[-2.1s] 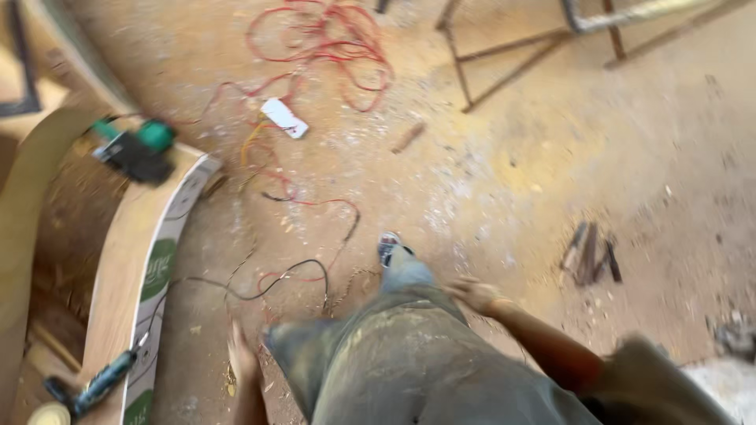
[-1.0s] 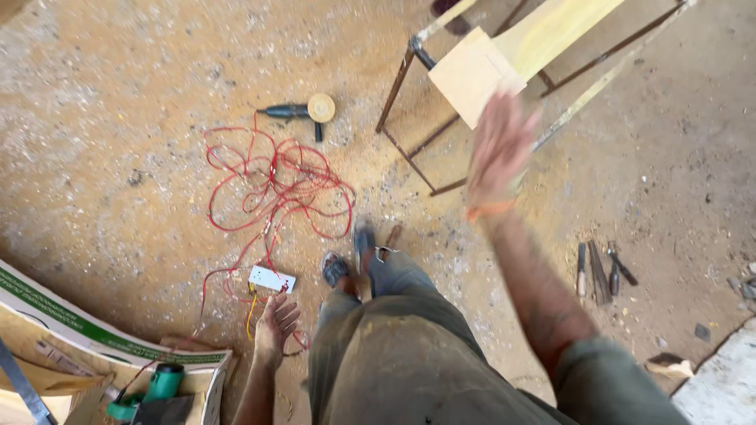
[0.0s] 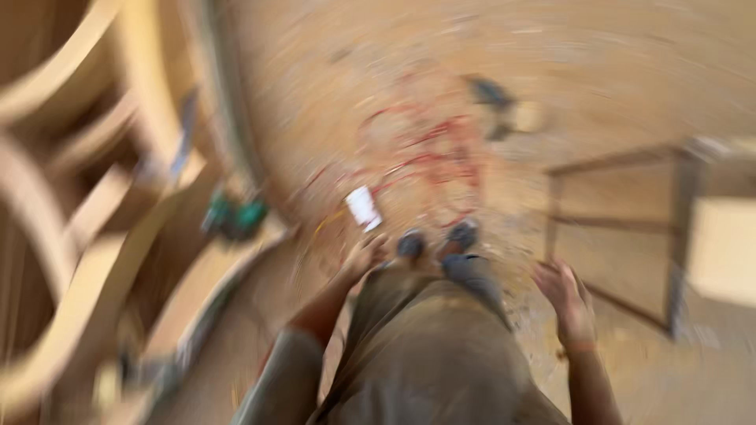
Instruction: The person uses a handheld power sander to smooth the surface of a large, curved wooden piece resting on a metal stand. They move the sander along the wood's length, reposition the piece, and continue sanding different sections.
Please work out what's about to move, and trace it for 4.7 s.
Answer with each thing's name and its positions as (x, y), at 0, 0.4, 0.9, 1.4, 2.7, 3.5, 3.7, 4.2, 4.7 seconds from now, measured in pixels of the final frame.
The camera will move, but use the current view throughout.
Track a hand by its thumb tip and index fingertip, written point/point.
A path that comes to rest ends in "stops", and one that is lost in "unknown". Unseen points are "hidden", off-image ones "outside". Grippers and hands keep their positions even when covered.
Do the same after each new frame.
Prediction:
green handheld circular saw: (233, 218) (233, 218) (233, 218) (233, 218) (333, 190) (494, 265) (518, 304) (626, 351) (618, 352)
left hand: (378, 238)/(384, 242) (354, 321)/(357, 325) (342, 265)/(343, 264) (247, 233)/(244, 239) (310, 145)/(321, 158) (482, 257)/(511, 256) (506, 313)/(524, 305) (576, 344)/(618, 333) (576, 343)/(622, 326)
right hand: (574, 279)/(554, 263) (547, 265)/(538, 263) (498, 219)/(497, 217) (419, 159)/(425, 159) (320, 213)/(323, 208) (548, 277)/(548, 284) (574, 316)/(605, 341) (692, 326)/(732, 350) (682, 316)/(725, 337)

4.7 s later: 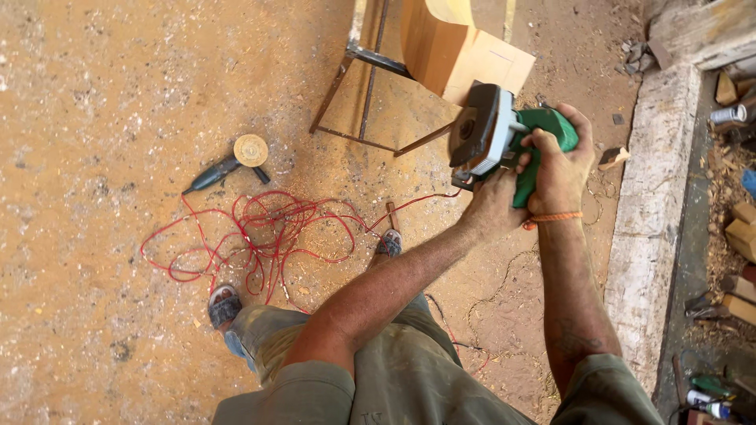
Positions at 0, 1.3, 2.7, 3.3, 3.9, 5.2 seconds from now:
left hand: (536, 209)/(521, 163) (530, 201)/(514, 168) (548, 192)/(533, 157) (536, 199)/(521, 167) (533, 206)/(519, 179) (497, 206)/(493, 189)
right hand: (537, 131)/(559, 105) (536, 131)/(559, 103) (541, 125)/(564, 99) (540, 122)/(564, 96) (539, 131)/(565, 104) (507, 154)/(541, 132)

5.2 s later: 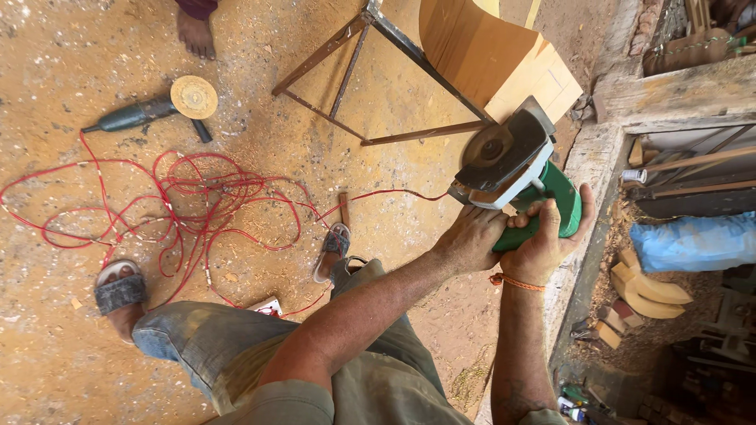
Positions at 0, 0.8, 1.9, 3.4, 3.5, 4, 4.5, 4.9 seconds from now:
green handheld circular saw: (517, 172) (525, 161) (538, 143) (516, 179) (516, 177) (517, 173) (521, 170) (521, 168)
left hand: (504, 248)/(505, 229) (513, 241)/(518, 212) (533, 229)/(534, 199) (516, 260)/(514, 230) (516, 260)/(515, 229) (517, 258)/(516, 227) (518, 256)/(515, 225) (522, 252)/(518, 224)
right hand: (549, 203)/(588, 187) (557, 194)/(600, 176) (577, 175)/(621, 157) (553, 209)/(593, 188) (553, 208)/(592, 187) (553, 206)/(595, 187) (555, 204)/(597, 183) (557, 201)/(599, 180)

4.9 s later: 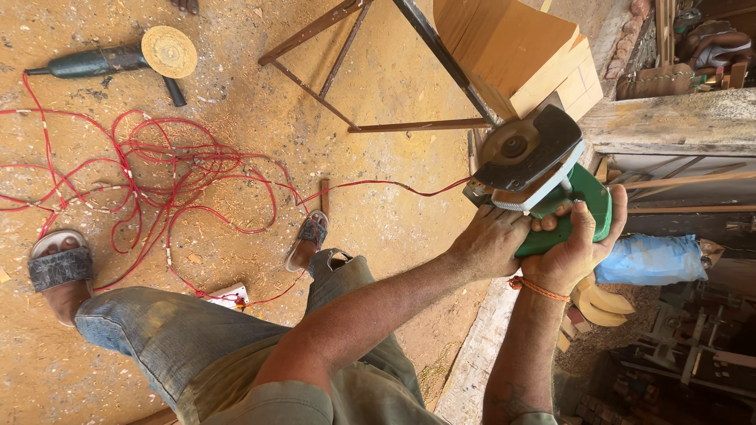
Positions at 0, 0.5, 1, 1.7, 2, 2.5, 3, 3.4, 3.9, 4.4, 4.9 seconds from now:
green handheld circular saw: (540, 169) (541, 166) (543, 162) (548, 157) (551, 155) (557, 150) (563, 145) (567, 140) (572, 136) (579, 133) (581, 130)
left hand: (529, 256)/(528, 227) (526, 255)/(528, 225) (526, 249)/(531, 219) (526, 241)/(533, 216) (529, 239)/(534, 214) (535, 237)/(542, 207) (540, 233)/(547, 204) (544, 230)/(550, 202) (546, 225)/(553, 200) (551, 224)/(558, 197) (555, 220)/(560, 194)
right hand: (580, 206)/(623, 189) (580, 205)/(624, 188) (581, 204)/(625, 185) (585, 198)/(630, 181) (588, 197)/(633, 178) (594, 191)/(639, 172) (600, 186)/(647, 169) (605, 181)/(652, 163) (610, 176)/(658, 159) (616, 174)/(664, 156) (620, 171)/(668, 153)

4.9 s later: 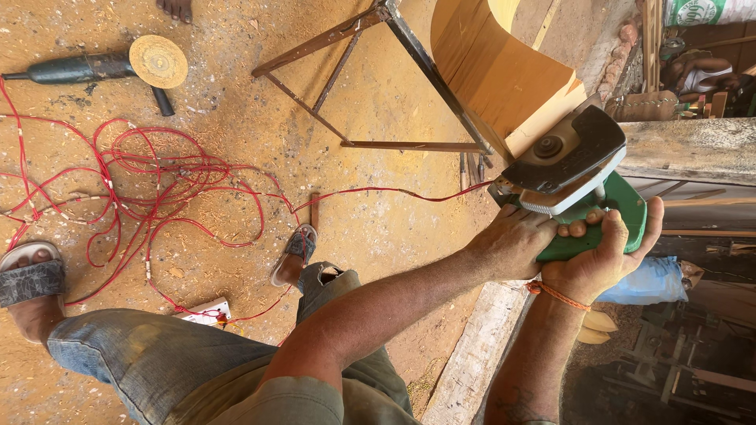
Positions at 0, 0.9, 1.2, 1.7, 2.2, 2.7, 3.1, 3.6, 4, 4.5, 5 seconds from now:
green handheld circular saw: (574, 171) (514, 243) (546, 271) (536, 245) (536, 235) (543, 234) (545, 230) (545, 224) (547, 218) (554, 214) (561, 208)
left hand: (545, 259)/(551, 233) (485, 316)/(493, 293) (503, 332)/(512, 306) (509, 306)/(517, 272) (509, 309)/(520, 276) (512, 309)/(523, 277) (514, 308)/(523, 273) (516, 299)/(525, 271) (516, 293)/(528, 264) (523, 290)/(533, 261) (531, 286)/(542, 255)
right hand: (612, 217)/(660, 202) (549, 284)/(586, 269) (581, 306)/(613, 291) (565, 271)/(595, 257) (572, 275)/(552, 282) (574, 273)/(566, 275) (575, 272)/(605, 257) (575, 271)/(611, 257) (577, 264)/(615, 253) (583, 261)/(622, 248) (591, 255)/(631, 241)

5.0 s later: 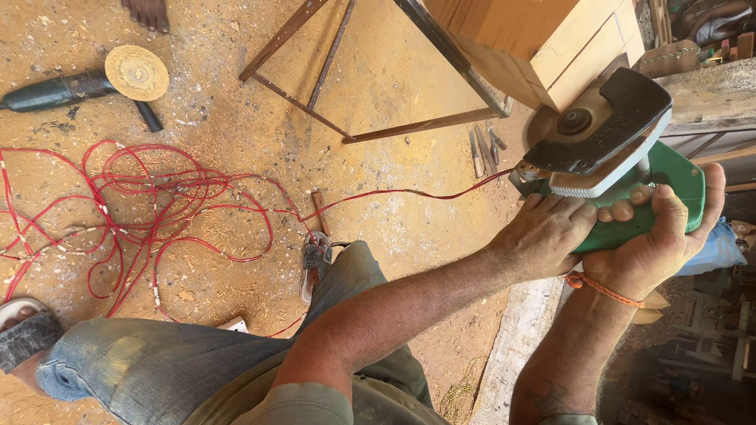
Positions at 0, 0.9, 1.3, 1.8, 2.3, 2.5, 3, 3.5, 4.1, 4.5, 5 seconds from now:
green handheld circular saw: (607, 148) (629, 131) (634, 123) (640, 118) (639, 120) (618, 143) (422, 399) outside (379, 421) outside outside
left hand: (581, 254)/(591, 212) (597, 237)/(605, 201) (601, 233)/(611, 195) (612, 227)/(620, 189) (610, 222)/(625, 178) (581, 243)/(598, 191) outside outside outside outside outside
right hand: (660, 199)/(713, 173) (683, 179)/(739, 151) (689, 172)/(746, 142) (698, 165)/(755, 137) (692, 156)/(752, 127) (666, 181)/(722, 147) (474, 370)/(468, 370) outside outside outside outside

